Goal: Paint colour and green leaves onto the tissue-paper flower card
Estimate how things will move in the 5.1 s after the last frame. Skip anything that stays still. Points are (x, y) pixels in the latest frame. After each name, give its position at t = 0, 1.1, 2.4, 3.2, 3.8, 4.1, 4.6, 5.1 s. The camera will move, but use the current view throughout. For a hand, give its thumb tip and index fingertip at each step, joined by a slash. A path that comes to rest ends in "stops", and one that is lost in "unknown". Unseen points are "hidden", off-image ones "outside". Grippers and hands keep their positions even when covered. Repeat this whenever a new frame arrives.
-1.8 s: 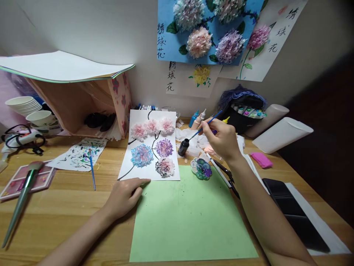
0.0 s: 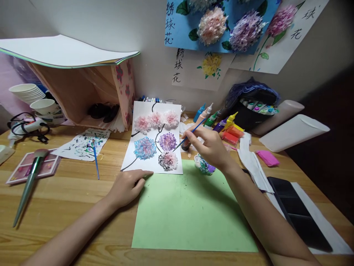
thin blue paintbrush: (190, 134) (176, 145) (177, 144) (224, 114) (219, 115) (218, 115) (195, 140) (186, 147)
right hand: (186, 134)/(185, 141) (173, 144)/(173, 151) (175, 143)/(175, 149) (226, 109)/(212, 120) (219, 110)/(209, 120) (218, 109)/(209, 119) (199, 129)/(194, 139) (184, 148)/(182, 153)

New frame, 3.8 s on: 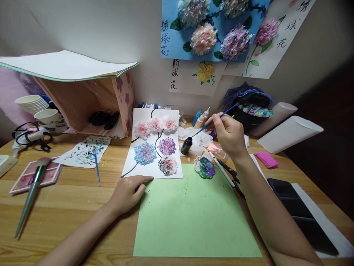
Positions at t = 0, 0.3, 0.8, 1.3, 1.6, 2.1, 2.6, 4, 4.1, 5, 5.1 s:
thin blue paintbrush: (214, 120) (214, 121) (193, 145) (184, 152) (183, 154) (183, 154) (184, 153) (187, 151) (188, 151) (202, 139) (221, 123)
right hand: (213, 115)/(205, 125) (212, 115)/(205, 125) (195, 135)/(192, 144) (183, 152)/(181, 158) (182, 153)/(180, 159) (183, 153)/(181, 158) (183, 153)/(182, 158) (186, 150)/(183, 155) (186, 151)/(183, 156) (199, 138)/(196, 144) (218, 121)/(213, 129)

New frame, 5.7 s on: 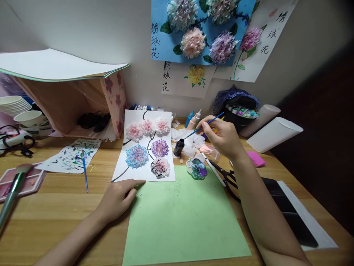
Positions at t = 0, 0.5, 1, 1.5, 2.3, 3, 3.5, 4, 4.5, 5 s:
thin blue paintbrush: (203, 126) (199, 128) (199, 129) (204, 128) (203, 134) (176, 157) (176, 157) (180, 152) (204, 129) (214, 123)
right hand: (202, 124)/(199, 131) (198, 126)/(195, 132) (197, 128)/(194, 133) (203, 126)/(200, 131) (199, 134)/(194, 140) (175, 158)/(172, 161) (177, 156)/(174, 159) (180, 152)/(177, 155) (202, 127)/(198, 132) (214, 117)/(207, 125)

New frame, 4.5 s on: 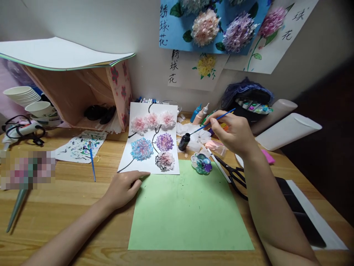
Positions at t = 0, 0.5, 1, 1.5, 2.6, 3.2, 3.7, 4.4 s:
thin blue paintbrush: (212, 122) (225, 116) (203, 169) (200, 168) (200, 167) (202, 168) stops
right hand: (211, 120)/(207, 126) (225, 109)/(217, 118) (202, 171)/(198, 170) (200, 169)/(194, 168) (200, 169)/(194, 167) (203, 169)/(197, 168) (204, 170)/(199, 170) (203, 171)/(198, 171)

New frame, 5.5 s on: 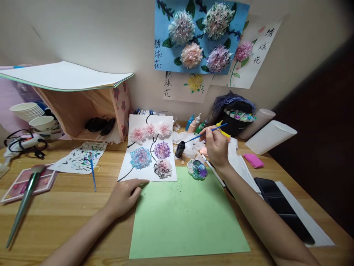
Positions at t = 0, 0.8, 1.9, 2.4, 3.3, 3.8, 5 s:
thin blue paintbrush: (205, 133) (195, 127) (200, 176) (193, 178) stops
right hand: (209, 129)/(201, 135) (198, 117)/(193, 126) (193, 178)/(195, 176) (188, 181)/(187, 178) stops

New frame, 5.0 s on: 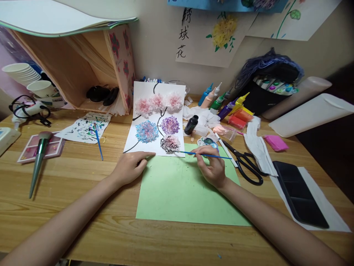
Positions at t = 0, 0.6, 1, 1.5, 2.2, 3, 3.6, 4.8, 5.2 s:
thin blue paintbrush: (202, 155) (250, 112) (224, 108) (232, 105) (208, 160) (190, 173) (193, 171) (203, 153) (205, 151)
right hand: (198, 156)/(197, 154) (245, 114)/(233, 114) (225, 108)/(215, 112) (237, 102)/(225, 106) (205, 159)/(199, 160) (187, 177)/(180, 169) (191, 169)/(183, 171) (202, 154)/(196, 154) (204, 151)/(197, 153)

